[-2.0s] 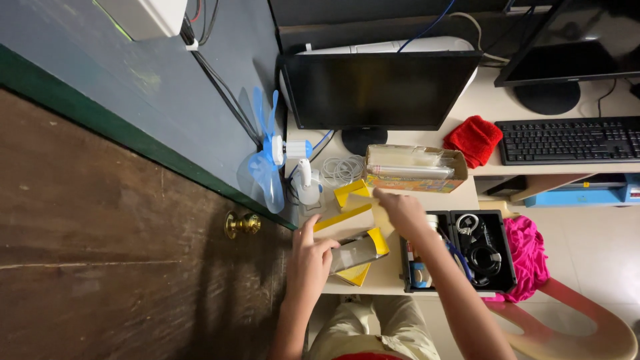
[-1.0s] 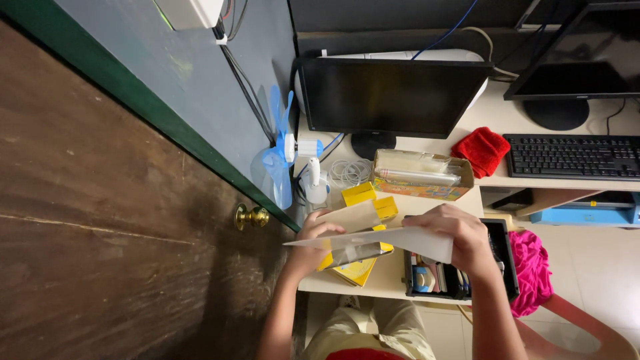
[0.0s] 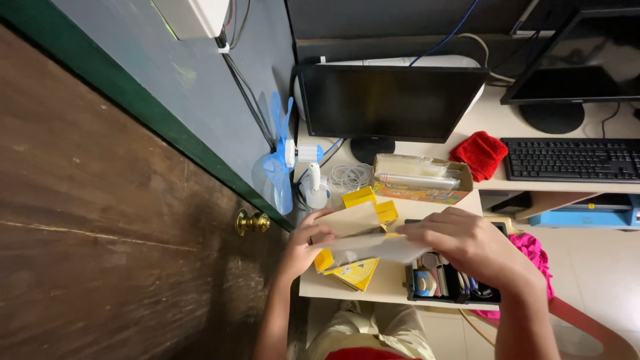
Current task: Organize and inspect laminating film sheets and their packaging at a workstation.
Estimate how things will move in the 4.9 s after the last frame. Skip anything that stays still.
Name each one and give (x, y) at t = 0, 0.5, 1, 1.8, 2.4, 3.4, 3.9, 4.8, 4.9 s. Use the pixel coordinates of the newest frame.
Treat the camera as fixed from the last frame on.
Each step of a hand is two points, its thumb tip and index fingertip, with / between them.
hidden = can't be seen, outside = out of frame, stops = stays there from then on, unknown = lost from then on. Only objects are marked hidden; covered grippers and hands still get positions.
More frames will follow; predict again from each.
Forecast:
translucent laminating film sheet: (368, 248) (371, 252) (377, 240) (378, 243) (367, 247) (337, 236) (341, 238) (345, 244) (343, 244)
left hand: (333, 242)/(335, 233) (322, 238)/(331, 231) (332, 252)/(322, 226) (323, 248)/(315, 245) (312, 243)/(309, 240) (313, 240)/(315, 231) (326, 243)/(323, 232) stops
right hand: (432, 251)/(400, 231) (427, 244)/(392, 230) (442, 232)/(408, 220) (430, 232)/(403, 222) (417, 236)/(387, 225) (360, 243)/(347, 232) (367, 244)/(354, 237) (365, 245)/(353, 233) (364, 243)/(353, 231)

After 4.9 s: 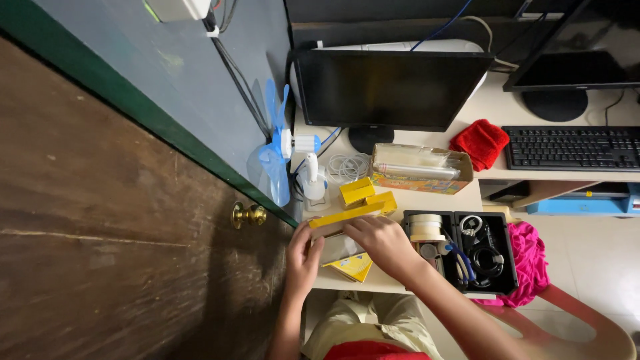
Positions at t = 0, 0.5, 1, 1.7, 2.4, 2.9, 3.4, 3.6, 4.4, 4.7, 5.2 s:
translucent laminating film sheet: (338, 241) (335, 240) (337, 239) (344, 248) (342, 250) (343, 233) (340, 227) (341, 224) (343, 219) (344, 216) (352, 195)
left hand: (322, 239)/(320, 228) (324, 245)/(325, 228) (325, 244)/(325, 230) (337, 249)/(339, 243) (339, 242)/(336, 240) (333, 226)/(337, 216) (327, 225)/(326, 220) (329, 220)/(329, 217) (335, 223)/(333, 220) (335, 218)/(332, 194) (330, 220)/(329, 199)
right hand: (359, 240)/(348, 228) (358, 243)/(348, 233) (360, 244)/(348, 233) (364, 265)/(358, 253) (361, 258)/(346, 243) (358, 230)/(356, 225) (361, 230)/(352, 222) (357, 228)/(354, 220) (356, 227)/(359, 223) (369, 210)/(371, 205) (374, 176)/(372, 157)

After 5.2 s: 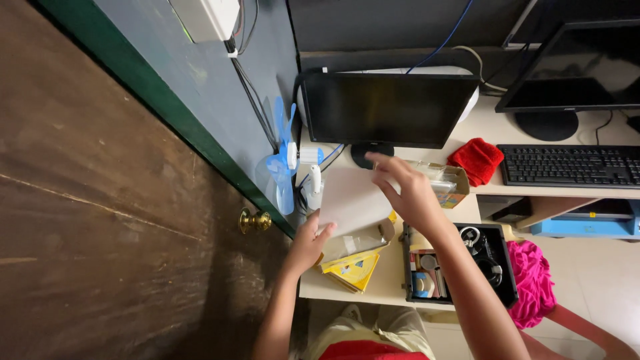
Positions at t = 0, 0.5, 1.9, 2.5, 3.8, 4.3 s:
translucent laminating film sheet: (355, 200) (359, 194) (365, 216) (359, 220) (342, 225) (337, 226)
left hand: (335, 225)/(333, 207) (333, 224)/(333, 210) (314, 238)/(318, 228) (314, 237)/(316, 230) (320, 238)/(313, 232) (319, 237)/(312, 236)
right hand: (375, 180)/(372, 162) (382, 167)/(383, 162) (409, 194)/(402, 187) (396, 203)/(385, 197) (355, 221)/(354, 217) (355, 229)/(347, 224)

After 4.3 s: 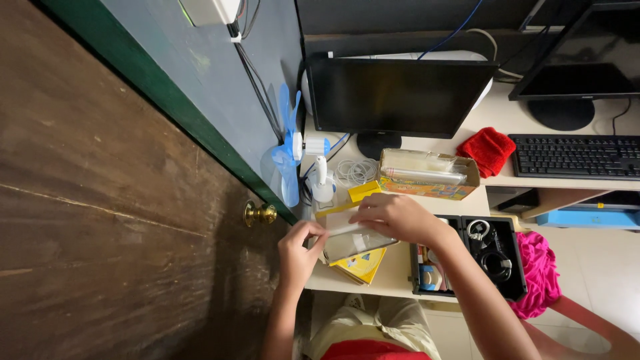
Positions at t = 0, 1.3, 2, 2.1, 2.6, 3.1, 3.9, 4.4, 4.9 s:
yellow laminating film box: (357, 240) (358, 240) (355, 227) (356, 228) (354, 226) (350, 230) (355, 230) stops
translucent laminating film sheet: (347, 223) (384, 201) (411, 207) (405, 209) (404, 197) (418, 203) stops
left hand: (326, 233)/(320, 232) (335, 235)/(327, 229) (341, 227)/(342, 221) (340, 228)/(341, 222) (330, 227)/(329, 222) (343, 251)/(331, 233) (337, 248)/(334, 238) (345, 253)/(338, 238) (341, 255)/(338, 228)
right hand: (364, 226)/(356, 220) (425, 187)/(424, 179) (447, 217)/(450, 214) (439, 219)/(445, 215) (419, 211)/(425, 196) (378, 238)/(372, 222) (374, 249)/(376, 240) (379, 253)/(379, 245) (380, 254)/(380, 246)

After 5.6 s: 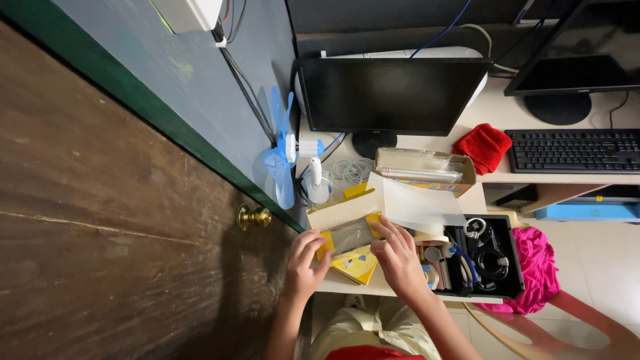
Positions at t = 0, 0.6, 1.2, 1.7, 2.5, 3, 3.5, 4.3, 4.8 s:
yellow laminating film box: (349, 233) (352, 235) (356, 235) (357, 233) (354, 236) (354, 234) (356, 234) (360, 233) (364, 229)
left hand: (329, 250)/(323, 240) (327, 248)/(328, 229) (325, 255)/(345, 236) (344, 256)/(345, 232) (344, 258)/(348, 238) (340, 250)/(347, 237) (349, 258)/(352, 241) (357, 253)/(367, 236) (371, 241)/(376, 232)
right hand: (375, 252)/(375, 246) (376, 254)/(377, 247) (375, 261)/(378, 256) (376, 262)/(379, 257) (379, 262)/(380, 258) (379, 258)/(382, 255) (379, 261)/(383, 257) (378, 264)/(380, 261) (377, 265)/(378, 261)

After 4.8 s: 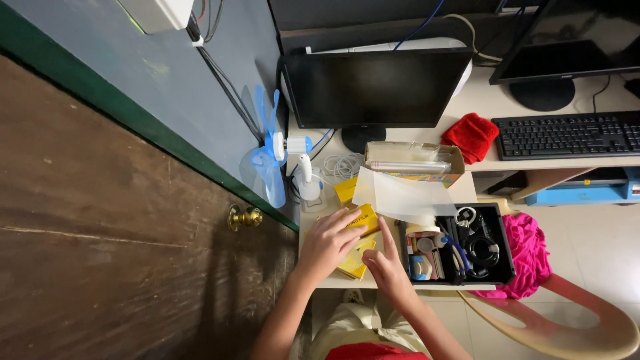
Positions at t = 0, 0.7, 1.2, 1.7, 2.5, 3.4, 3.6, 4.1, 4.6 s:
yellow laminating film box: (350, 226) (345, 232) (339, 234) (336, 232) (336, 232) (341, 234) (342, 233) (353, 247) (347, 239)
left hand: (358, 238)/(362, 228) (346, 260)/(337, 214) (350, 248)/(334, 214) (346, 244)/(318, 205) (342, 238)/(327, 217) (334, 220)/(326, 219) (327, 225)/(323, 215) (346, 285)/(327, 237) (344, 267)/(327, 257)
right hand: (365, 260)/(365, 256) (354, 253)/(356, 249) (344, 241)/(345, 233) (339, 231)/(340, 223) (343, 216)/(343, 209) (338, 245)/(338, 226) (352, 250)/(349, 222) (370, 254)/(366, 225) (364, 243)/(357, 216)

